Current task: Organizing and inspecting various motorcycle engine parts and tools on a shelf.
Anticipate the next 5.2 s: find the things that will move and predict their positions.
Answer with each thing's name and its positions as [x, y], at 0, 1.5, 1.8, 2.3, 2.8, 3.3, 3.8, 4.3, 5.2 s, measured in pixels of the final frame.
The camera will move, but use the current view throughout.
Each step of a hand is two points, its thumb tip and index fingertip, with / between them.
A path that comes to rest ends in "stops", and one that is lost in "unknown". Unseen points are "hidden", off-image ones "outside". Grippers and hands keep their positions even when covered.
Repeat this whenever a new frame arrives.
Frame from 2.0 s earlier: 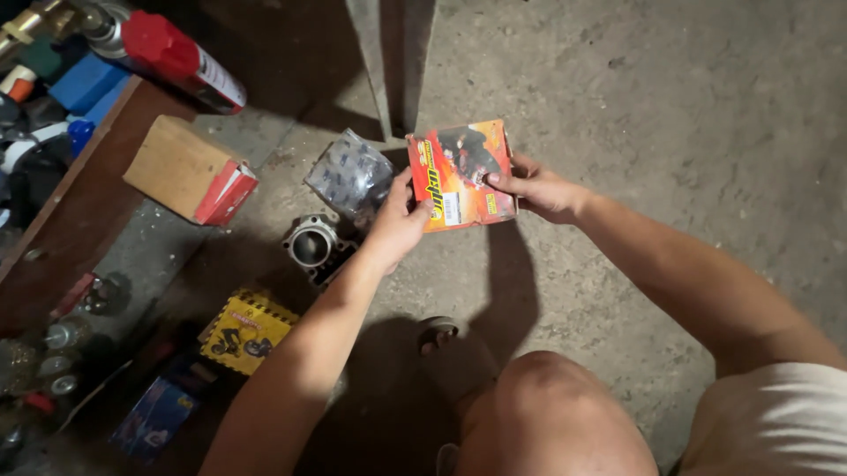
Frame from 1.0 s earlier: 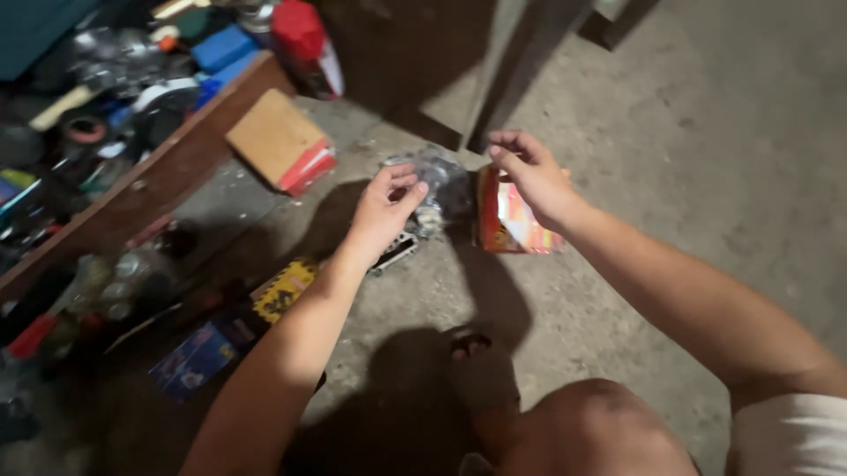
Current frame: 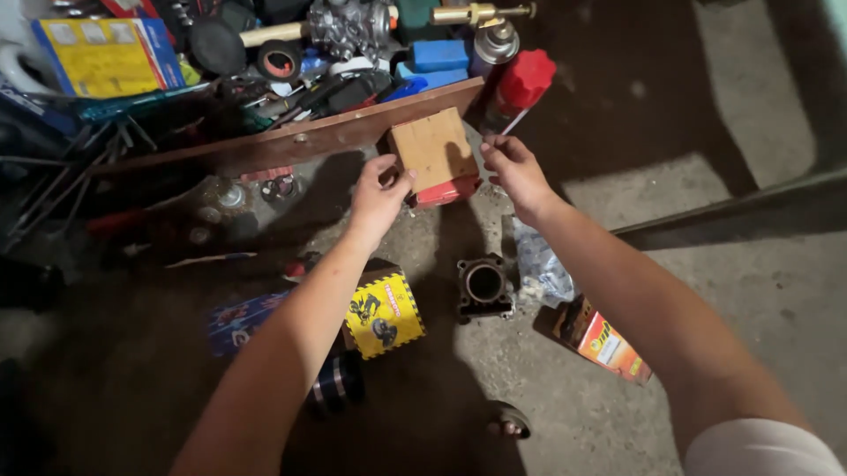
brown cardboard box with red flap: [434, 156] [527, 194] [618, 254] [715, 338] [707, 363] [386, 417] stops
wire brush with red handle: [148, 224] [148, 224] [148, 224] [148, 224] [148, 224] [148, 224] [148, 224] [148, 224] [169, 227]
left hand: [413, 173]/[393, 158] [498, 204]/[483, 176] [583, 257]/[572, 226] [653, 326]/[648, 292] [641, 349]/[637, 312] [613, 284]/[605, 262] [444, 242]/[437, 218] [221, 267]/[212, 244] [125, 264]/[107, 247]
right hand: [484, 148]/[483, 143] [557, 205]/[551, 191] [653, 272]/[636, 256] [731, 356]/[710, 322] [701, 373]/[680, 348] [739, 309]/[735, 287] [578, 238]/[570, 209] [350, 226]/[342, 202] [197, 226]/[200, 204]

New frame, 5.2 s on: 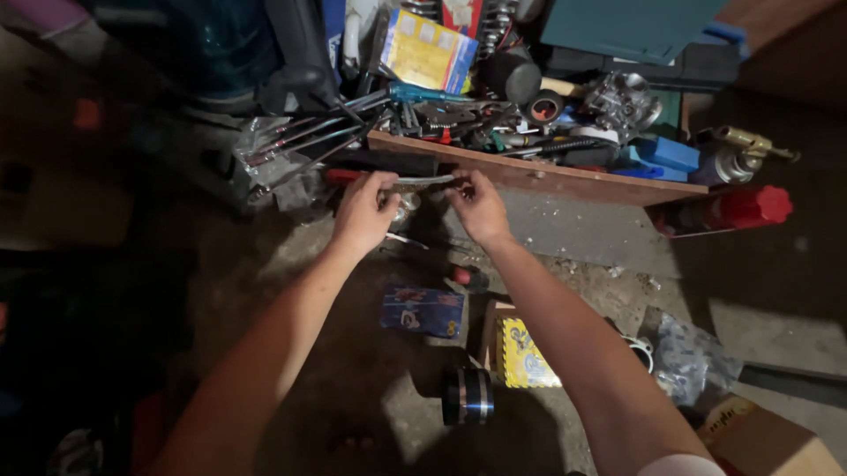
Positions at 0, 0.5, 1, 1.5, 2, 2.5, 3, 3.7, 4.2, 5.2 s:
wire brush with red handle: [394, 180] [414, 184] [366, 243] [351, 248] [356, 239] [366, 237] [352, 239] [375, 234] [355, 249] [363, 270]
white and blue toothbrush: [404, 241] [404, 241] [404, 241] [393, 238] [399, 244] [371, 249] [343, 245] [362, 239] [351, 242] [333, 217]
black tool with red collar: [450, 271] [450, 271] [450, 271] [450, 271] [450, 271] [450, 271] [427, 267] [376, 249] [368, 212] [345, 214]
thin metal file: hidden hidden hidden hidden hidden [415, 247] [415, 247] [414, 244] [414, 241] [379, 239]
left hand: [397, 196]/[393, 178] [419, 193]/[415, 180] [369, 244]/[374, 242] [352, 249]/[351, 246] [353, 237]/[352, 235] [379, 244]/[365, 221] [350, 234]/[355, 226] [383, 220]/[384, 222] [371, 243]/[364, 222] [376, 247]/[353, 223]
right hand: [448, 192]/[457, 177] [454, 179]/[463, 169] [471, 177]/[461, 171] [398, 251]/[399, 231] [410, 268]/[411, 256] [371, 271]/[374, 269] [445, 282]/[452, 254] [417, 223]/[391, 208] [450, 257]/[448, 238] [435, 211]/[434, 207]

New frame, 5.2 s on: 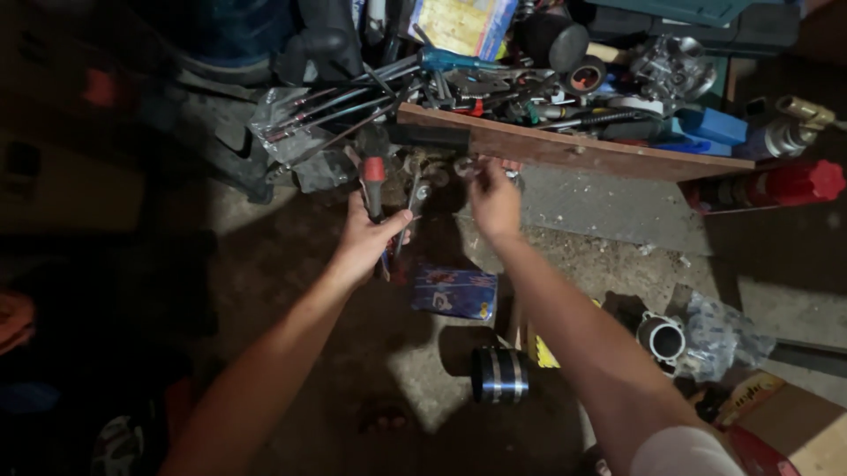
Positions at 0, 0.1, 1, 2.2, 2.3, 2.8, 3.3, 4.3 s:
wire brush with red handle: [393, 238] [393, 238] [396, 237] [387, 250] [369, 259] [332, 292] [328, 325] [328, 325]
white and blue toothbrush: [360, 182] [360, 180] [365, 178] [324, 211] [313, 217] [300, 260] [295, 268] [283, 254]
black tool with red collar: [375, 178] [376, 176] [386, 177] [326, 283] [316, 278] [274, 302] [256, 343] [256, 343]
small wire wheel brush: [464, 168] [464, 168] [464, 168] [464, 168] [464, 168] [464, 168] [464, 168] [449, 177]
left hand: [408, 213]/[383, 188] [408, 212]/[382, 191] [411, 217]/[385, 192] [381, 249]/[350, 216] [364, 260]/[339, 231] [339, 292]/[316, 265] [326, 285]/[299, 266] [356, 204]/[348, 179]
right hand: [469, 175]/[468, 171] [474, 168]/[477, 154] [505, 176]/[509, 154] [376, 290]/[378, 278] [364, 302]/[365, 286] [363, 298]/[367, 298] [380, 277]/[378, 271] [452, 188]/[448, 179]

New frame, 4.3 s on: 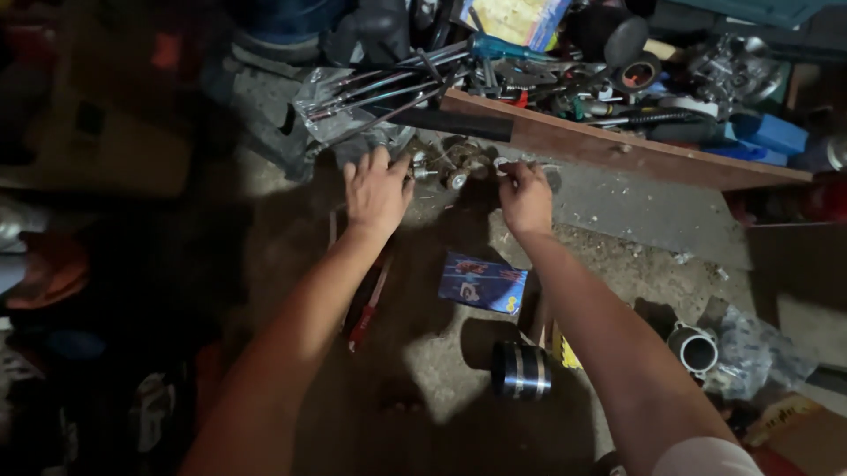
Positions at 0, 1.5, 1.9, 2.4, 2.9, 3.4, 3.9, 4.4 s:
small wire wheel brush: [420, 165] [363, 251] hidden hidden hidden hidden hidden hidden
small wire wheel brush: [503, 167] [388, 255] [394, 247] stops
brass wire wheel brush: hidden [434, 150] [434, 150] [433, 143] [435, 139] [412, 181] [388, 225] hidden
small wire wheel brush: [476, 167] [476, 167] [476, 167] [476, 167] [467, 169] [415, 229] [421, 238] hidden
left hand: [411, 184]/[406, 158] [364, 254]/[351, 247] [398, 213]/[396, 195] [439, 180]/[433, 152] [445, 171]/[439, 160] [397, 234]/[374, 227] [400, 230]/[382, 222] [479, 168]/[470, 152]
right hand: [507, 177]/[504, 167] [398, 257]/[402, 248] [463, 193]/[462, 181] [478, 181]/[490, 170] [471, 177]/[477, 174] [425, 238]/[427, 225] [427, 243]/[428, 229] [552, 179]/[556, 176]

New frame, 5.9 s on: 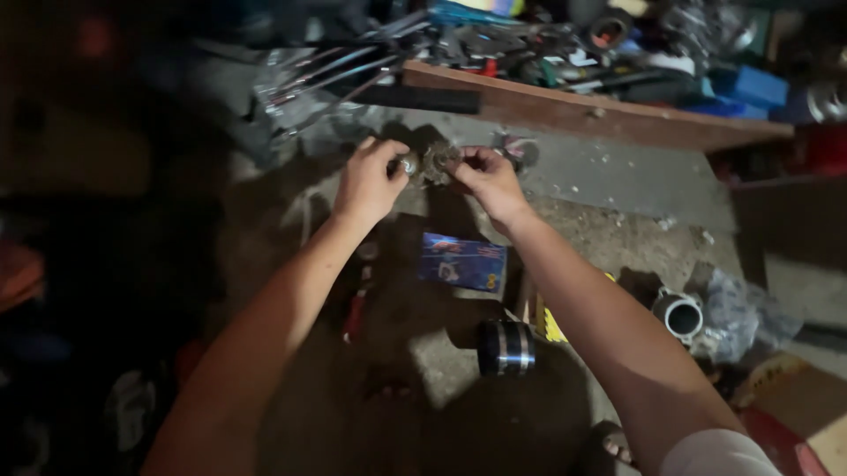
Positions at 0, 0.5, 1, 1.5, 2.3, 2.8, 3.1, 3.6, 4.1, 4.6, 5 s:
brass wire cup brush: [405, 165] [297, 228] [287, 240] hidden hidden hidden hidden hidden hidden hidden hidden
dark wire wheel brush: [441, 161] [334, 216] [330, 239] hidden hidden hidden hidden hidden hidden hidden hidden
bunch of small metal rings and bits: [517, 151] [517, 151] [517, 151] [517, 151] [504, 151] [502, 159] [490, 160] [472, 167] [392, 191] [315, 242] [314, 249]
left hand: [403, 166]/[402, 149] [305, 231]/[297, 219] [293, 250]/[287, 233] [322, 204]/[317, 197] [503, 167]/[507, 143] [505, 179]/[506, 149] [500, 179]/[494, 148] [478, 182]/[470, 151] [389, 215]/[376, 183] [295, 275]/[270, 250] [292, 283]/[267, 253]
right hand: [452, 164]/[450, 157] [347, 225]/[346, 208] [322, 247]/[336, 228] [413, 197]/[411, 189] [528, 176]/[537, 159] [526, 173]/[525, 160] [519, 163]/[512, 131] [503, 166]/[502, 158] [405, 192]/[397, 183] [308, 247]/[309, 240] [304, 256]/[302, 250]

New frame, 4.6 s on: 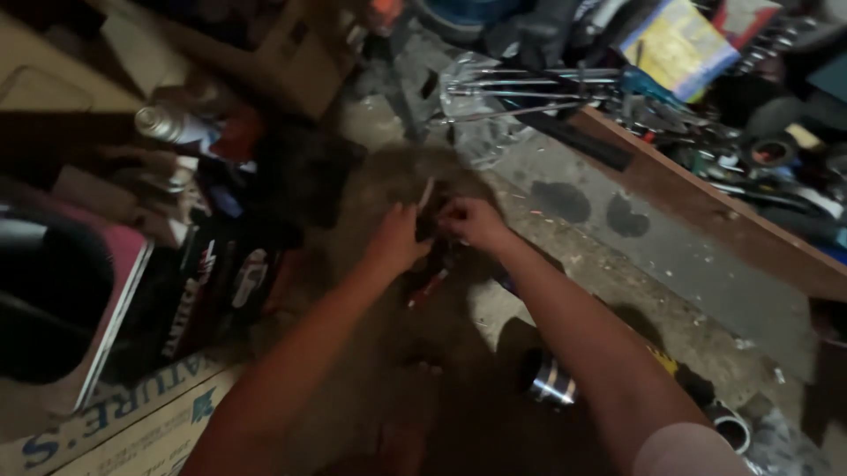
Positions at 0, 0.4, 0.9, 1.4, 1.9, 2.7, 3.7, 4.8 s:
bunch of small metal rings and bits: [431, 227] [428, 233] [505, 211] [687, 255] hidden hidden hidden hidden
long black bar: [576, 138] [576, 138] [576, 138] [576, 138] [576, 138] [576, 138] [576, 138] [676, 118]
left hand: [427, 245]/[415, 217] [420, 250]/[410, 219] [505, 229]/[497, 204] [680, 268]/[681, 236] [782, 398]/[793, 369] [811, 393]/[823, 362] [605, 158]/[590, 167] [568, 125]/[567, 99]
right hand: [441, 226]/[441, 221] [437, 232]/[436, 227] [519, 214]/[519, 210] [725, 268]/[721, 262] [829, 415]/[832, 415] outside [671, 165]/[652, 175] [781, 125]/[777, 128]

